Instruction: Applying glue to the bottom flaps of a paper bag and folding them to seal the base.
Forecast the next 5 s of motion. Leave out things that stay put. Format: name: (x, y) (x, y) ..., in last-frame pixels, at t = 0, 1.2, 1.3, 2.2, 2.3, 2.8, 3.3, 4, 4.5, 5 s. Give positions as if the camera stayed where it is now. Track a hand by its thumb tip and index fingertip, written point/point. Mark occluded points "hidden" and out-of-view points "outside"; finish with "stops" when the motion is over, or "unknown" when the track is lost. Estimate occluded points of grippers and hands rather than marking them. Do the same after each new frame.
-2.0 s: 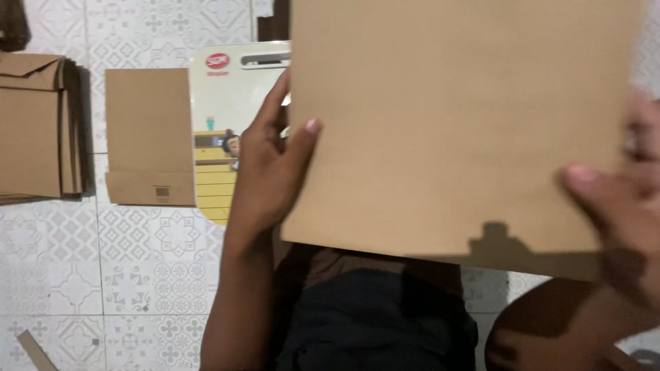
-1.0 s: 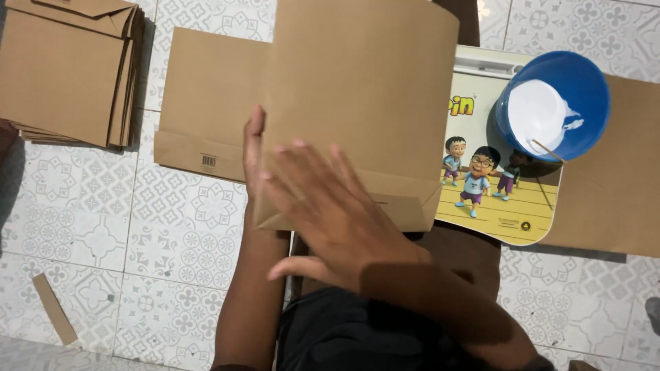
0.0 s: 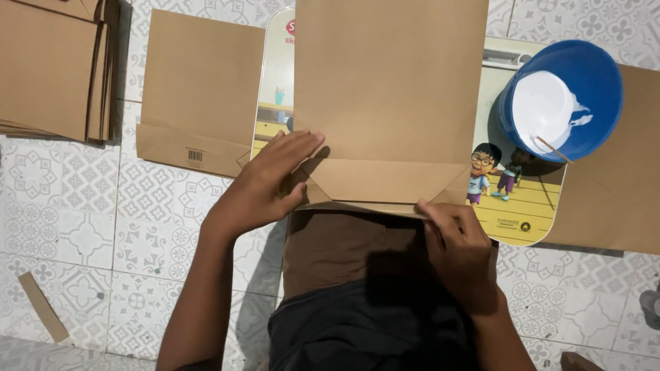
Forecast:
thin wooden glue stick: (567, 160) (567, 160) (567, 160) (567, 160) (567, 160) (567, 160) (561, 157) (590, 133) (598, 133) (601, 137)
left hand: (301, 185)/(324, 140) (335, 142)/(328, 118) (337, 138)/(329, 116) (421, 186)/(430, 133) (421, 188)/(432, 134) (424, 184)/(437, 140) (424, 185)/(440, 136) (426, 183)/(439, 135) (425, 184)/(440, 135) (426, 182)/(432, 138)
right hand: (426, 217)/(421, 203) (416, 235)/(406, 209) (421, 220)/(412, 200) (409, 218)/(431, 177) (410, 218)/(431, 179) (584, 207)/(631, 187) (564, 167)/(580, 155) (617, 123)/(627, 133) (629, 126)/(627, 132) (613, 128)/(634, 137)

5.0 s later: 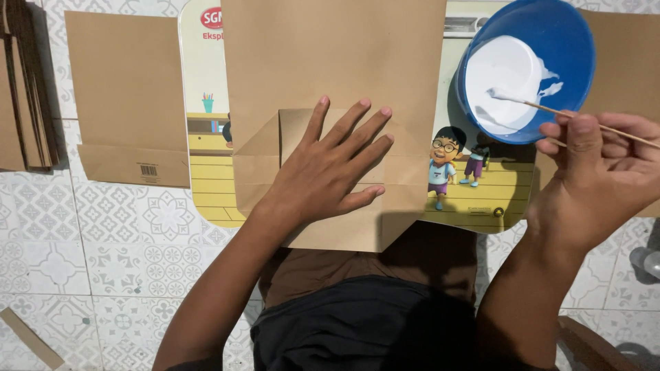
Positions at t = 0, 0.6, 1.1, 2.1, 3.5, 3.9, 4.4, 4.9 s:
thin wooden glue stick: (573, 117) (584, 114) (550, 144) (450, 160) (447, 158) (450, 161) (454, 165) (458, 170)
right hand: (586, 110)/(611, 117) (604, 117)/(611, 113) (574, 152)/(581, 154) (446, 155)/(455, 156) (440, 151)/(449, 152) (445, 155)/(454, 156) (451, 159)/(459, 160) (458, 166)/(465, 167)

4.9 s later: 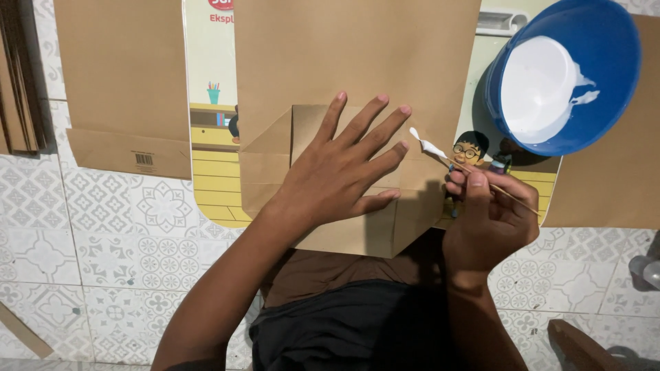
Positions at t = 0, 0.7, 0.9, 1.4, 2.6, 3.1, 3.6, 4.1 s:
thin wooden glue stick: (478, 177) (477, 178) (482, 185) (484, 189) (503, 232) (404, 215) (341, 159) (329, 167)
left hand: (404, 192)/(399, 144) (404, 194)/(400, 145) (404, 193)/(400, 146) (404, 194)/(400, 146) (412, 208)/(416, 148) (275, 170)/(265, 137) (277, 182)/(269, 158) (274, 184)/(260, 158)
right hand: (480, 174)/(489, 177) (476, 172)/(487, 176) (480, 178)/(488, 184) (482, 184)/(491, 188) (523, 232)/(523, 231) (401, 219)/(413, 211) (328, 150)/(337, 148) (311, 159)/(321, 159)

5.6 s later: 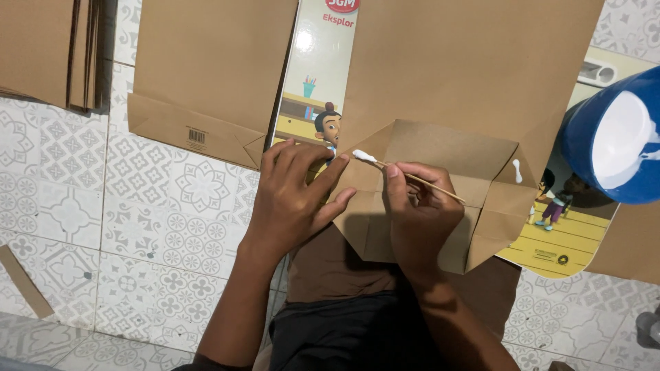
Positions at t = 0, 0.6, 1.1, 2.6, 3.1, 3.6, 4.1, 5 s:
thin wooden glue stick: (409, 175) (424, 174) (424, 175) (419, 178) (428, 175) (429, 175) (475, 202) (577, 239)
left hand: (352, 185)/(348, 158) (353, 185)/(347, 158) (352, 185)/(347, 159) (353, 184)/(348, 159) (352, 186)/(348, 160) (351, 186)/(347, 159) (353, 185)/(347, 155) (483, 220)/(510, 179)
right hand: (394, 165)/(403, 163) (408, 165)/(417, 165) (410, 160)/(417, 162) (406, 169)/(413, 170) (415, 161)/(423, 162) (418, 159)/(423, 162) (472, 193)/(482, 195) (569, 235)/(577, 231)

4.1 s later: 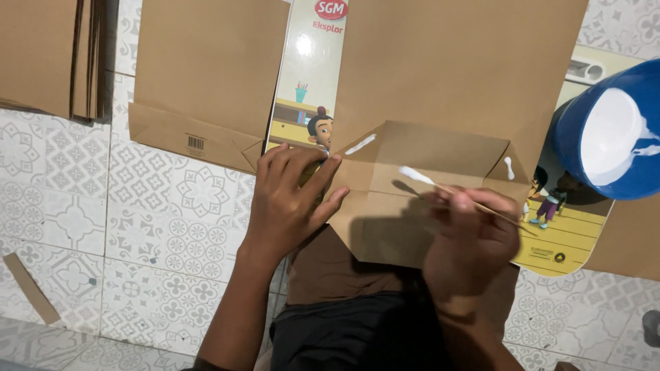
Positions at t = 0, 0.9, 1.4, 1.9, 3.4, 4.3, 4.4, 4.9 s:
thin wooden glue stick: (467, 201) (578, 238) (582, 223) (573, 209) (566, 201) (571, 211) (572, 211) (577, 216)
left hand: (347, 186)/(341, 157) (477, 219)/(502, 177) (487, 219)/(500, 168) (484, 219)/(499, 167) (476, 217)/(499, 168) (483, 218)/(499, 168) stops
right hand: (464, 192)/(474, 193) (564, 232)/(572, 228) (560, 208)/(567, 209) (547, 194)/(557, 191) (544, 188)/(550, 185) (548, 198)/(557, 197) (549, 197)/(557, 196) (557, 205)/(564, 203)

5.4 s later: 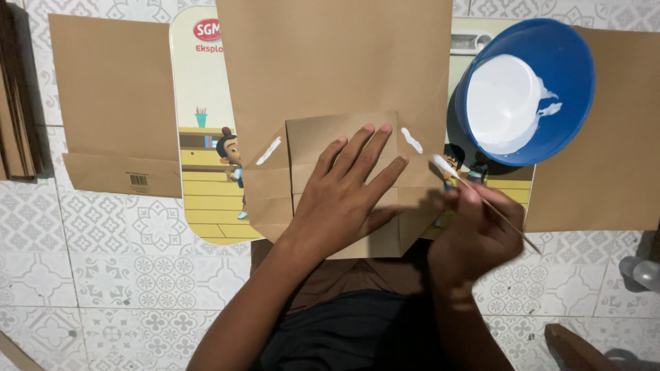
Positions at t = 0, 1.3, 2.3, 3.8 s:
thin wooden glue stick: (486, 203) (530, 179) (528, 168) (528, 168)
left hand: (400, 205)/(401, 155) (398, 204)/(400, 154) (263, 187)/(226, 133) (249, 187)/(241, 162)
right hand: (469, 188)/(478, 189) (520, 176)/(540, 159) (426, 182)/(440, 164) (417, 188)/(409, 167)

